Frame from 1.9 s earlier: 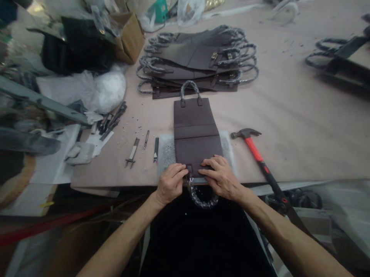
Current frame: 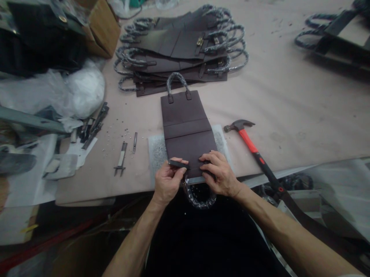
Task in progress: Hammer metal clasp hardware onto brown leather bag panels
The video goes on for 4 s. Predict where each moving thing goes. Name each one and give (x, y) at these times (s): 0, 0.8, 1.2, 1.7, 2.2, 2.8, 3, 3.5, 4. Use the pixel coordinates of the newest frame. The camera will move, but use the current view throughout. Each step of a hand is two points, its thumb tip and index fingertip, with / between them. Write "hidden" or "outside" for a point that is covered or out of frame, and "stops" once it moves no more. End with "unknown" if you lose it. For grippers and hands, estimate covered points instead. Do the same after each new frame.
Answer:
dark flat metal punch: (179, 164) (184, 167) (185, 165) (186, 165) (191, 169) (190, 171) (191, 173) (191, 168) (191, 174)
claw hammer with red and black handle: (255, 152) (255, 152) (255, 152) (255, 152) (255, 153) (268, 172) (243, 202) (264, 190) (252, 152)
left hand: (185, 167)/(181, 161) (188, 167)/(190, 164) (188, 167)/(191, 164) (189, 166)/(191, 164) (192, 169)/(194, 167) (192, 171)/(195, 168) (192, 170)/(195, 168) (192, 170)/(195, 167) (196, 172)/(196, 168)
right hand: (205, 173)/(200, 171) (205, 172)/(201, 171) (205, 172)/(202, 171) (206, 173)/(202, 172) (253, 159)/(255, 153) (252, 180)/(256, 185) (247, 211)/(256, 216) (250, 203)/(254, 207) (246, 150)/(250, 160)

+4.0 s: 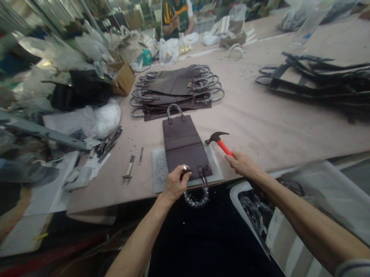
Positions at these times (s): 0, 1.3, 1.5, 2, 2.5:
right hand: (226, 154)/(230, 162) (199, 171)/(195, 171) (199, 171)/(195, 171) (199, 172)/(195, 171) (223, 161)/(222, 157)

